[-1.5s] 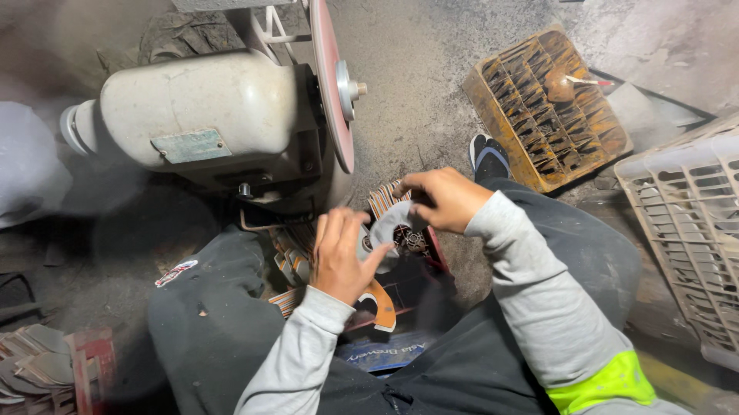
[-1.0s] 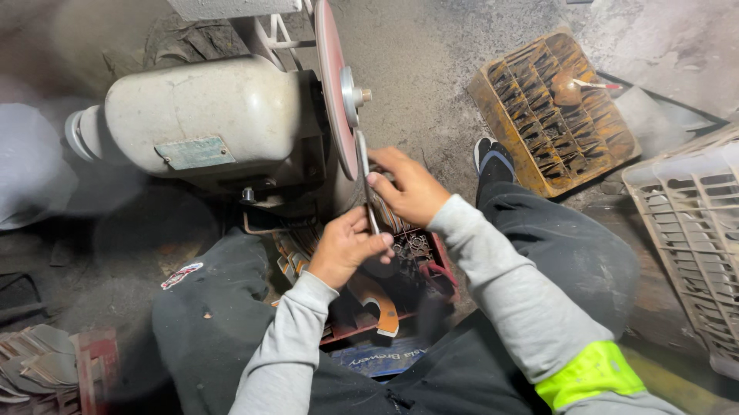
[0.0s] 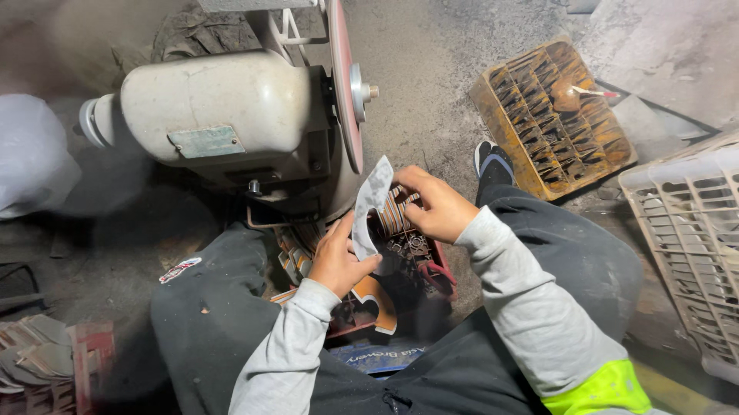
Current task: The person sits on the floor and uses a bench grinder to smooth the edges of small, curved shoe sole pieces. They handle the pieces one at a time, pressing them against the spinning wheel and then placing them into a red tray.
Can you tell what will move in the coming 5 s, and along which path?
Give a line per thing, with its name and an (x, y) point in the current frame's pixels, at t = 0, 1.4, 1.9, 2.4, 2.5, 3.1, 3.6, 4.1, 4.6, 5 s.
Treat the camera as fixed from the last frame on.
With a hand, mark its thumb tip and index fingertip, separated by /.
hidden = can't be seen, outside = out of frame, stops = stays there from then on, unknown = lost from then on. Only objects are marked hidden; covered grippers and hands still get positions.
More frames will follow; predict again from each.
white-grey curved sole piece: (368, 202) (372, 185) (362, 177) (371, 224) (370, 231) (386, 184) (364, 166) (371, 208) (367, 172) (365, 158)
left hand: (375, 261)/(357, 214) (386, 242)/(385, 208) (373, 219)/(383, 205) (326, 262)/(344, 212) (327, 264)/(351, 217) (385, 241)/(378, 218) (375, 214)/(381, 207) (350, 245)/(336, 212) (379, 212)/(383, 217) (371, 193)/(375, 197)
right hand: (411, 208)/(388, 183) (392, 188)/(373, 171) (379, 187)/(362, 153) (405, 217)/(379, 204) (397, 228)/(378, 215) (386, 204)/(391, 183) (379, 171)/(363, 131) (405, 205)/(379, 179) (390, 177)/(369, 140) (381, 163)/(365, 126)

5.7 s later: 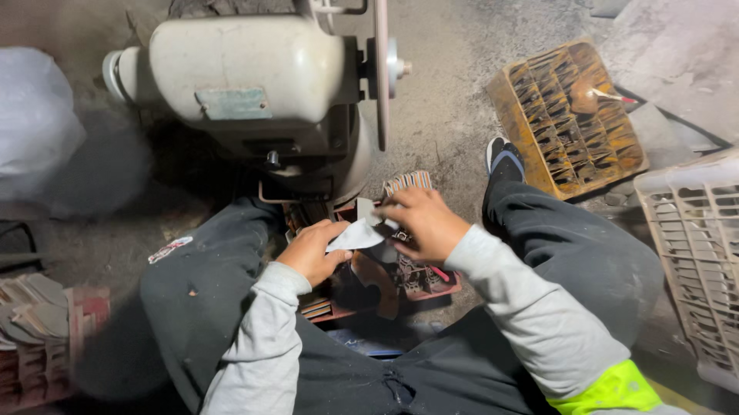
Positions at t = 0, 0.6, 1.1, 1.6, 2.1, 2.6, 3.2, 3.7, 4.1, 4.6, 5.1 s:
white-grey curved sole piece: (360, 234) (363, 260) (368, 264) (352, 260) (330, 206) (332, 220) (411, 184) (407, 183) (406, 190) (392, 193) (388, 191)
orange curved sole piece: (381, 282) (381, 282) (370, 254) (356, 255) (329, 205) (334, 218) (417, 176) (415, 176) (412, 182) (397, 189) (392, 189)
light grey curved sole piece: (366, 210) (366, 210) (366, 210) (366, 210) (366, 210) (366, 210) (370, 234) (367, 221) (379, 222) (370, 230) (369, 229)
left hand: (349, 254)/(350, 227) (321, 208)/(310, 192) (342, 226)/(332, 207) (338, 221)/(325, 203) (313, 184)/(314, 174) (314, 191)/(320, 174) (359, 200)/(342, 198) (378, 233)/(360, 236) (395, 232)/(364, 241) (374, 252)/(359, 250) (375, 248)/(353, 254)
right hand: (396, 239)/(378, 213) (375, 258)/(371, 239) (380, 282)/(399, 270) (366, 280)/(366, 271) (358, 229)/(350, 206) (352, 242)/(336, 210) (419, 193)/(427, 185) (415, 197)/(422, 190) (414, 201)/(420, 192) (395, 208)/(404, 201) (391, 207)/(399, 201)

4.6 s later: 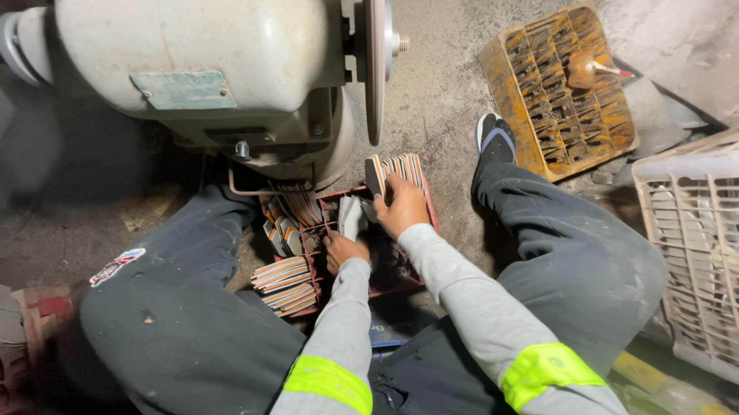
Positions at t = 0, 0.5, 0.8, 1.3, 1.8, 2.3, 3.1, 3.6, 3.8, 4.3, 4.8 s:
white-grey curved sole piece: (374, 180) (369, 176) (364, 178) (358, 186) (358, 186) hidden hidden hidden hidden hidden hidden
orange curved sole piece: (380, 175) (374, 174) (369, 175) (363, 185) (363, 185) hidden hidden hidden hidden hidden hidden
light grey curved sole piece: (350, 217) (348, 216) (348, 216) (344, 216) (385, 190) (404, 160) (401, 195) (382, 132) (381, 133) (402, 182) (380, 124)
left hand: (355, 240)/(338, 238) (356, 236)/(332, 242) (360, 233)/(335, 236) (352, 232)/(337, 234) (382, 236)/(377, 214) (397, 220)/(389, 190) (379, 246)/(371, 212) (377, 183)/(378, 154) (376, 196)/(381, 166) (379, 240)/(371, 203) (377, 182)/(382, 169)
right hand: (377, 196)/(387, 188) (372, 193)/(382, 187) (364, 195)/(377, 190) (367, 206)/(373, 199) (382, 189)/(385, 192) (409, 152)/(397, 131) (430, 200)/(397, 175) (398, 138)/(379, 90) (394, 150)/(371, 104) (419, 194)/(395, 161) (381, 141)/(372, 87)

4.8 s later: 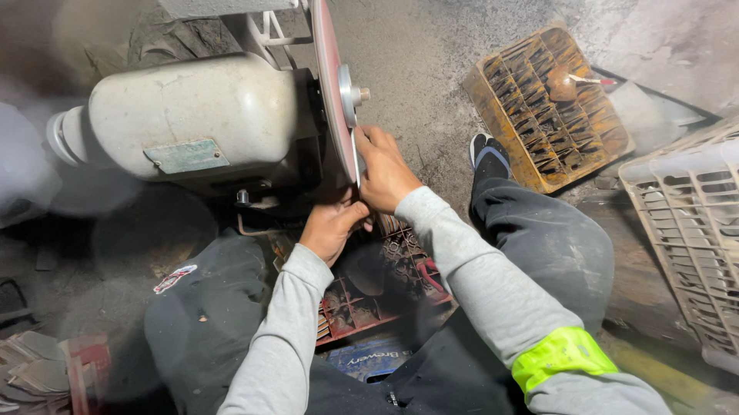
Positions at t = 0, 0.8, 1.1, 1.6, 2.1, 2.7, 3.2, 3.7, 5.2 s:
light grey curved sole piece: (354, 159) (363, 170) (355, 166) (378, 191) (350, 163) (377, 214) (375, 197) (359, 186) (374, 194)
left hand: (366, 206)/(371, 194) (377, 214)/(381, 198) (367, 206)/(367, 197) (382, 252)/(372, 224) (361, 196)/(362, 190) (423, 282)/(398, 266) (384, 249)/(360, 207) (364, 216)/(371, 194) (386, 246)/(389, 216)
right hand: (367, 170)/(354, 126) (376, 185)/(361, 137) (367, 175)/(355, 127) (393, 211)/(376, 182) (362, 171)/(346, 127) (403, 239)/(393, 213) (383, 188)/(378, 162) (373, 184)/(356, 139) (393, 200)/(374, 168)

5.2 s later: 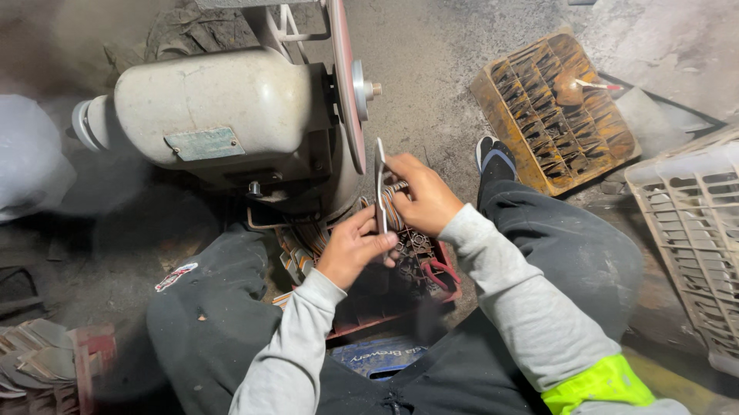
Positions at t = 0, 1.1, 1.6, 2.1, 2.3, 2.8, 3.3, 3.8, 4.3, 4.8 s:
light grey curved sole piece: (380, 188) (364, 171) (372, 215) (387, 203) (381, 185) (360, 150) (375, 203) (406, 242) (409, 265) (409, 265)
orange and dark curved sole piece: (366, 271) (366, 271) (366, 271) (366, 271) (366, 271) (366, 271) (366, 271) (366, 271) (355, 251) (365, 238)
left hand: (392, 239)/(394, 210) (379, 225)/(385, 197) (357, 253)/(350, 208) (373, 238)/(355, 209) (402, 246)/(382, 212) (372, 187)/(373, 169) (381, 257)/(380, 230) (366, 264)/(351, 226) (358, 254)/(346, 223) (360, 251)/(346, 222)
right hand: (400, 193)/(380, 161) (382, 185)/(363, 147) (410, 190)/(393, 177) (406, 210)/(412, 200) (393, 200)/(402, 190) (378, 158)/(360, 122) (407, 223)/(380, 186) (415, 234)/(410, 221) (384, 284)/(378, 260) (402, 228)/(390, 217)

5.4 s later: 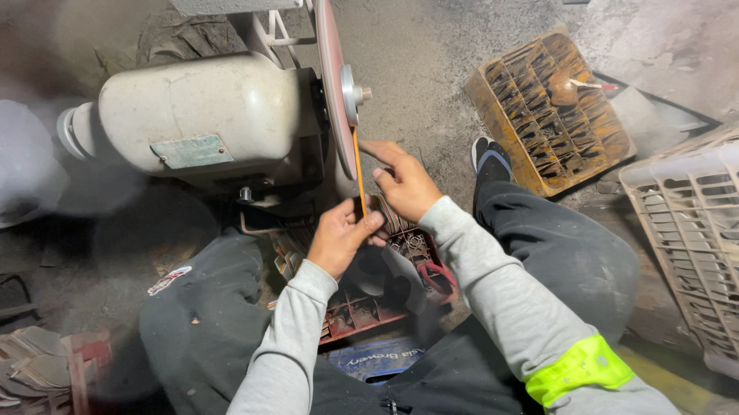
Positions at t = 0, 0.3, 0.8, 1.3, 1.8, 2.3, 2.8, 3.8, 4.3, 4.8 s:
orange and dark curved sole piece: (359, 173) (358, 168) (372, 211) (350, 155) (366, 219) (357, 165) (352, 180) (357, 153) (372, 211) (377, 184)
left hand: (378, 217)/(381, 204) (373, 211)/(377, 198) (378, 258)/(364, 222) (366, 203)/(371, 192) (383, 263)/(372, 228) (371, 207)/(372, 198) (377, 241)/(379, 226) (370, 193)/(371, 191) (384, 262)/(376, 235) (385, 234)/(383, 216)
right hand: (379, 173)/(364, 144) (381, 174)/(357, 139) (398, 207)/(374, 185) (374, 166)/(351, 130) (403, 220)/(368, 188) (376, 169)/(355, 126) (369, 202)/(352, 153) (374, 161)/(351, 115) (394, 232)/(366, 182) (389, 196)/(369, 154)

